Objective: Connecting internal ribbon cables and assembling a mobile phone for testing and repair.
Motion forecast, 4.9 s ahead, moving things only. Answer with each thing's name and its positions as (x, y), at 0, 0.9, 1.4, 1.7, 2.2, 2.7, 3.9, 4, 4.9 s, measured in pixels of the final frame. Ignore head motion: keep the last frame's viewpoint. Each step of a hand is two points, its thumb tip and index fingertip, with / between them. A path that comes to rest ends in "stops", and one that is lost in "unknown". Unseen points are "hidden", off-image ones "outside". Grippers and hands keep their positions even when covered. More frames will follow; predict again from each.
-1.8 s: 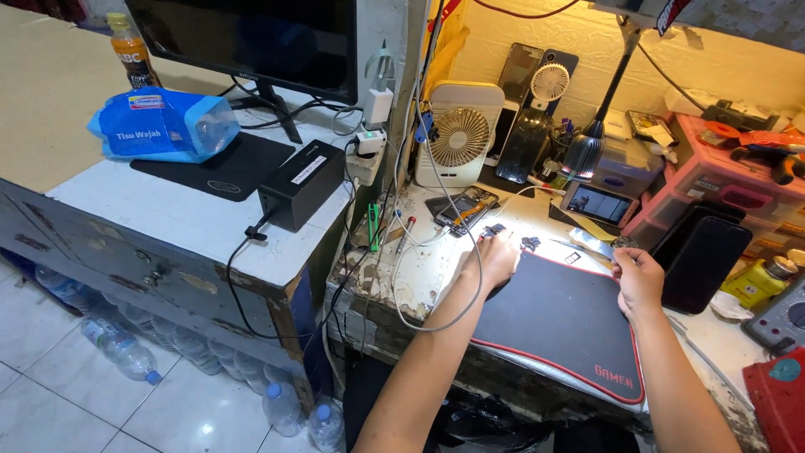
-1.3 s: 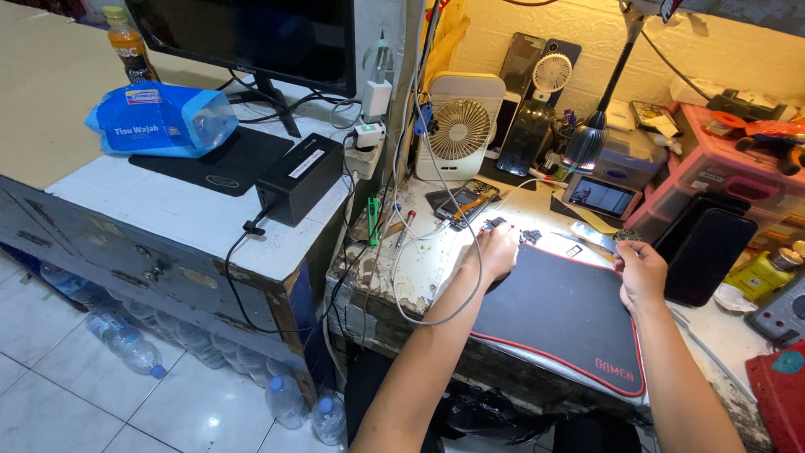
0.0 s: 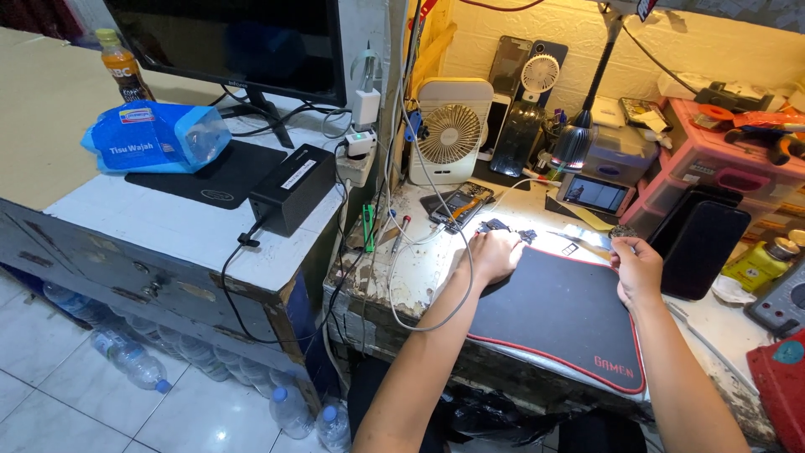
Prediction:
gold and black ribbon cable: (589, 237) (581, 220) (565, 232) (573, 239) (568, 250) (565, 246) (560, 246) (563, 242) (570, 249)
left hand: (523, 245)/(512, 249) (520, 251)/(507, 256) (535, 248)/(528, 254) (579, 173)/(582, 179) (528, 213)/(521, 221) (523, 217)/(518, 227) (512, 209)/(510, 217) (510, 207)/(509, 216) (524, 213)/(518, 230)
right hand: (613, 240)/(612, 241) (596, 234)/(599, 230) (586, 245)/(585, 241) (597, 247)/(598, 246) (594, 255)/(591, 246) (585, 249)/(579, 247) (567, 252)/(574, 248) (571, 248)/(576, 246) (593, 248)/(575, 243)

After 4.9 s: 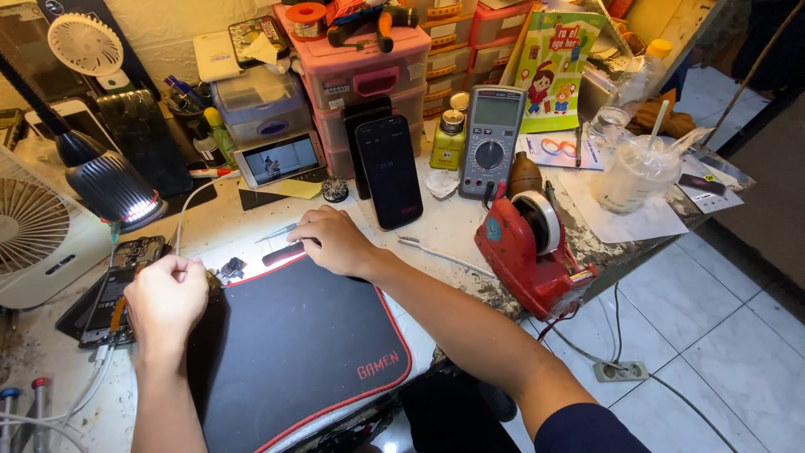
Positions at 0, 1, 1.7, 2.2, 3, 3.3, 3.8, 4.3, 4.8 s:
left hand: (188, 268)/(198, 292) (192, 247)/(208, 288) (158, 252)/(185, 256) (155, 264)/(154, 246) (148, 270)/(128, 255) (147, 258)/(45, 255) (111, 279)/(65, 269) (112, 298)/(50, 280) (128, 291)/(76, 274)
right hand: (307, 236)/(287, 243) (297, 209)/(299, 238) (299, 225)/(288, 238) (322, 226)/(307, 238) (316, 237)/(303, 250) (302, 240)/(288, 201) (302, 239)/(286, 227) (333, 227)/(312, 226) (331, 231)/(316, 234)

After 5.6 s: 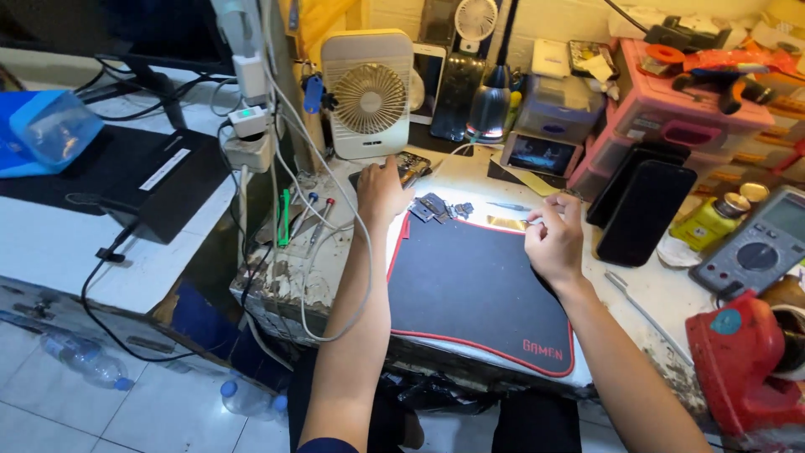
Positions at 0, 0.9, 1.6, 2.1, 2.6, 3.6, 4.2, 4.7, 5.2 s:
opened phone with orange flex: (405, 170) (454, 179) (505, 245) (490, 251) (494, 250) (490, 252) (488, 256) (491, 253) (492, 246)
white charging cable: (317, 337) (317, 337) (317, 337) (317, 337) (317, 337) (308, 325) (308, 326) (315, 321) (308, 322)
left hand: (410, 191)/(395, 168) (445, 207)/(437, 168) (484, 271)/(494, 229) (476, 233)/(485, 214) (459, 211)/(459, 213) (463, 204)/(470, 205) (456, 202)/(465, 204) (444, 224)/(447, 231) (441, 231)/(443, 237)
right hand: (541, 225)/(532, 222) (544, 221)/(539, 219) (548, 221)/(537, 217) (501, 250)/(493, 239) (474, 263)/(463, 249) (475, 273)/(461, 255) (478, 275)/(457, 258) (476, 270)/(459, 255) (462, 260)/(470, 255)

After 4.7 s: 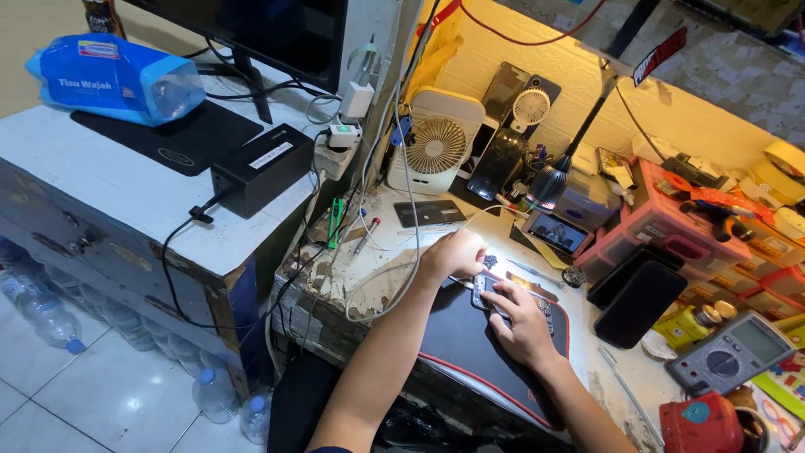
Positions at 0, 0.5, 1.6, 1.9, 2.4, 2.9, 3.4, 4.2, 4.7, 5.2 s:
left hand: (477, 264)/(477, 270) (471, 270)/(471, 275) (470, 286)/(470, 283) (470, 286)/(469, 283) (471, 285)/(469, 282) (466, 284)/(466, 282) (459, 280)/(462, 279) (465, 282)/(467, 279) (498, 263)/(493, 264) (514, 274)/(508, 266)
right hand: (494, 312)/(482, 294) (485, 299)/(493, 297) (492, 302)/(491, 296) (492, 302)/(490, 296) (492, 301)/(489, 296) (493, 301)/(489, 296) (493, 305)/(490, 296) (489, 302)/(490, 296) (487, 299)/(487, 298) (481, 296)/(490, 295)

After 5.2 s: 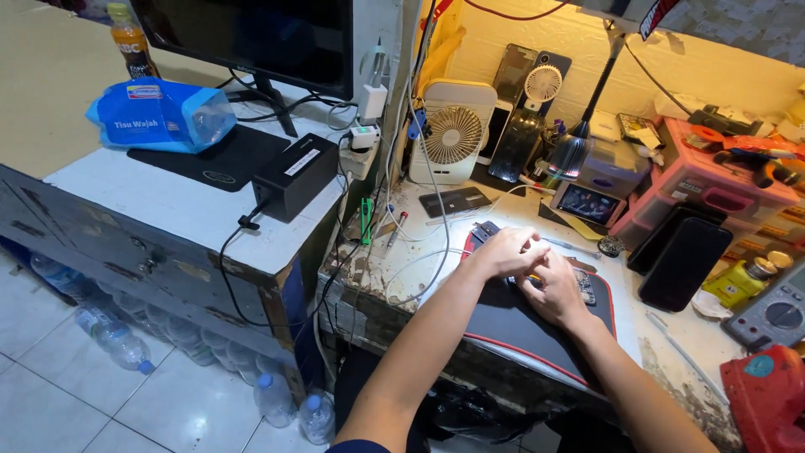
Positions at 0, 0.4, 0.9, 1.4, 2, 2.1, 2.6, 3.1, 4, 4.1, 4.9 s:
left hand: (546, 249)/(539, 243) (542, 243)/(536, 244) (539, 242)/(531, 250) (538, 239)/(527, 252) stops
right hand: (516, 275)/(524, 274) (511, 277)/(519, 274) (514, 277)/(521, 277) (514, 277)/(522, 279) (515, 277)/(521, 279) (514, 277)/(521, 280) (517, 280)/(522, 276) (524, 279)/(525, 274) (540, 285)/(545, 287) (534, 284)/(538, 285) (516, 288)/(519, 277)

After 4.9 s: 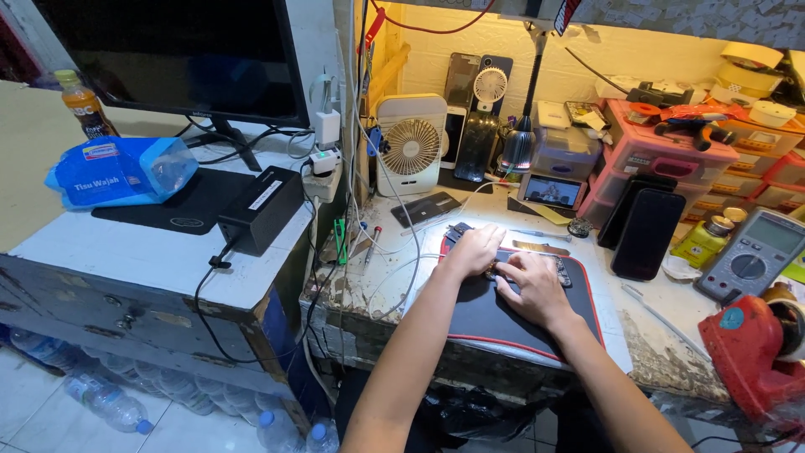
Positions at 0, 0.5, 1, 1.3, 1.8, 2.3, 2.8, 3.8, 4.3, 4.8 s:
right hand: (496, 279)/(498, 269) (504, 273)/(514, 272) (496, 278)/(498, 268) (514, 271)/(520, 273) (494, 285)/(499, 267) (511, 269)/(514, 266) (498, 278)/(498, 268) (507, 271)/(507, 264) (498, 277)/(501, 264) (515, 267)/(514, 262)

